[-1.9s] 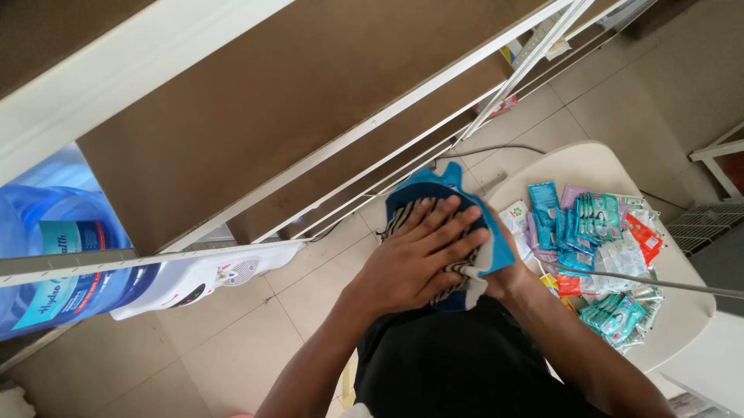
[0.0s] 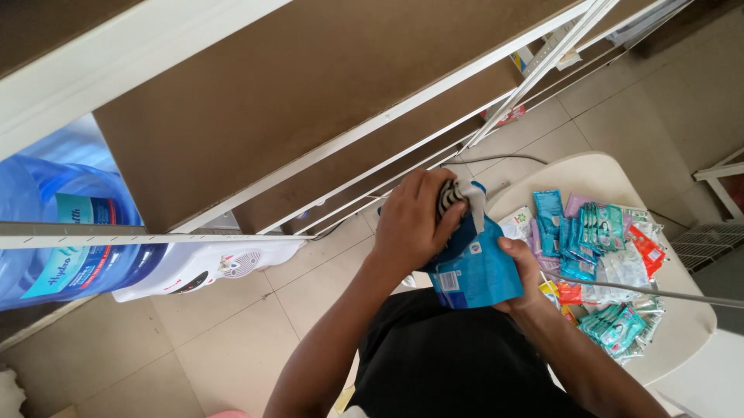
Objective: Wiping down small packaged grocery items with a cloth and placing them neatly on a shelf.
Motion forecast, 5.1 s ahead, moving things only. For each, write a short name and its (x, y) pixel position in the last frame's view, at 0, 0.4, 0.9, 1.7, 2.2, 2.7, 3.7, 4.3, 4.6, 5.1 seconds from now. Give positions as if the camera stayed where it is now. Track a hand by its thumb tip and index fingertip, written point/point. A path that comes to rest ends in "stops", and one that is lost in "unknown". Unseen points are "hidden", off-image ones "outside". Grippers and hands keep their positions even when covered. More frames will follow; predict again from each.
striped cloth with blue trim: (451, 207) (423, 200) (449, 271) (417, 260) (401, 266) (392, 268) (418, 266) (427, 255) (427, 254) (401, 234)
blue Joy refill pouch: (474, 261) (468, 255) (502, 225) (473, 222) (440, 239) (444, 262) (446, 281) (451, 278) (448, 278) (443, 246)
left hand: (464, 210)/(454, 175) (442, 180)/(431, 173) (479, 257)/(451, 219) (426, 236)/(405, 200) (409, 248)/(403, 238) (407, 247)/(398, 232) (428, 260)/(428, 243) (438, 257)/(435, 236) (433, 256)/(436, 237) (403, 228)/(405, 212)
right hand: (510, 243)/(473, 235) (512, 243)/(474, 233) (537, 227)/(492, 209) (517, 205)/(476, 202) (487, 257)/(499, 192) (436, 289)/(425, 255) (429, 302)/(418, 271) (438, 292)/(436, 275) (434, 286)/(430, 278) (439, 263)/(431, 222)

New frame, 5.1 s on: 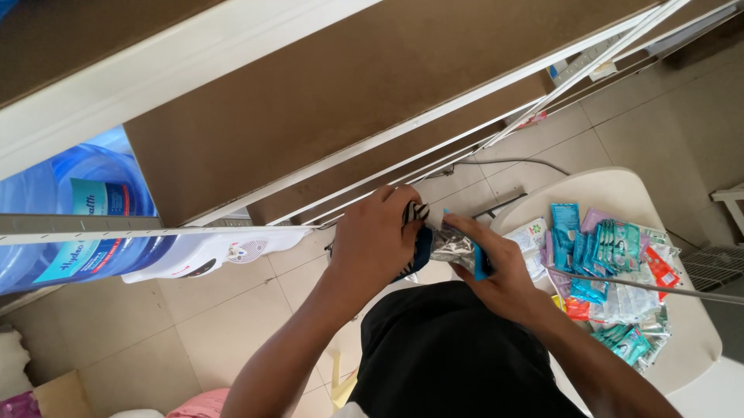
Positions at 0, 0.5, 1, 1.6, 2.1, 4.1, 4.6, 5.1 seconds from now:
striped cloth with blue trim: (413, 232) (385, 230) (394, 223) (405, 228) (380, 219) hidden hidden hidden
blue Joy refill pouch: (456, 247) (448, 242) (470, 247) (465, 251) (447, 282) outside outside hidden
left hand: (416, 226)/(418, 210) (394, 226)/(401, 190) (454, 259)/(460, 245) (466, 271)/(459, 259) (448, 251)/(420, 243) unknown
right hand: (450, 265)/(445, 222) (450, 263)/(445, 218) (451, 263)/(448, 211) (447, 272)/(439, 216) (437, 280)/(430, 257) outside outside (646, 154)/(663, 134)

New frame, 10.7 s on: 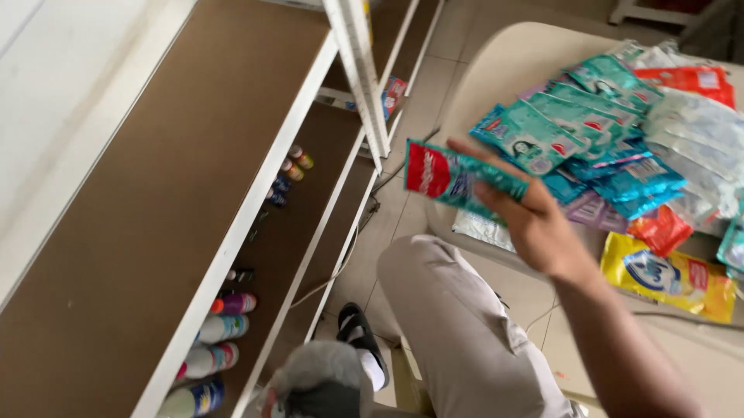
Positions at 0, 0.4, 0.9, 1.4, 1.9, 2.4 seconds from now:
striped cloth with blue trim: (316, 381) (281, 351) (350, 275) (357, 279) (343, 289) (378, 221)
teal and red Colgate sachet: (463, 180) (384, 253) (405, 284) (407, 271) (392, 214) (377, 159)
left hand: (277, 374)/(291, 370) (239, 370)/(224, 335) (395, 296)/(364, 254) (405, 300)/(375, 260) (399, 290)/(357, 260) (476, 328)/(448, 337)
right hand: (474, 186)/(456, 151) (420, 257)/(383, 225) (402, 253)/(375, 257) (403, 253)/(385, 262) (386, 261)/(361, 256) (412, 211)/(402, 210)

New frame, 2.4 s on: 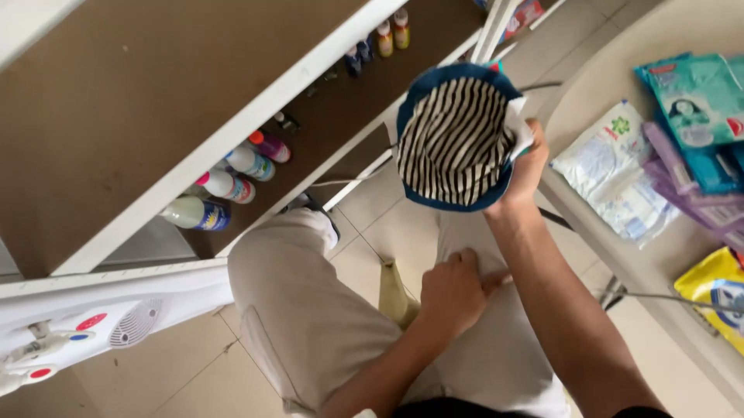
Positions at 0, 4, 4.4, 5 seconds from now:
striped cloth with blue trim: (458, 137) (436, 200) (423, 206) (419, 198)
teal and red Colgate sachet: (495, 70) (443, 147) (427, 154) (420, 146)
right hand: (499, 141)/(488, 136) (475, 186)/(479, 196) (462, 192)/(455, 191) (459, 178)/(440, 177)

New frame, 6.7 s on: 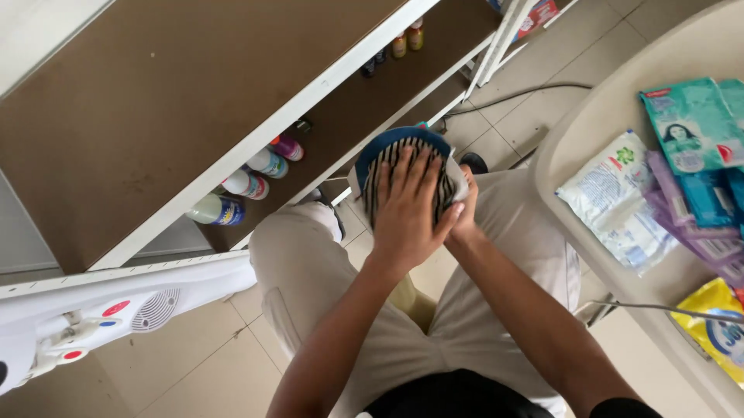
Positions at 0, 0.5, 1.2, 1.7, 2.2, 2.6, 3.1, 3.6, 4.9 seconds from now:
striped cloth with blue trim: (407, 172) (415, 174) (422, 177) (415, 179) (419, 189) (424, 191) (420, 189) (439, 169) (402, 174)
teal and red Colgate sachet: (421, 127) (454, 215) (461, 192) (458, 203) (454, 193) (447, 180) (439, 133) (462, 115) (439, 169)
left hand: (463, 205)/(439, 161) (453, 190)/(432, 141) (448, 192)/(441, 154) (446, 196)/(443, 157) (449, 209)/(451, 174) (453, 212)/(458, 173) (352, 231)/(326, 256) (330, 310)/(321, 324) (427, 173)/(406, 155)
right hand: (453, 195)/(454, 202) (456, 203)/(460, 201) (469, 181)/(452, 178) (456, 192)/(448, 188) (473, 185)/(458, 192) (486, 165)/(453, 169) (460, 184)/(457, 183) (472, 170)/(463, 166) (449, 197)/(458, 149)

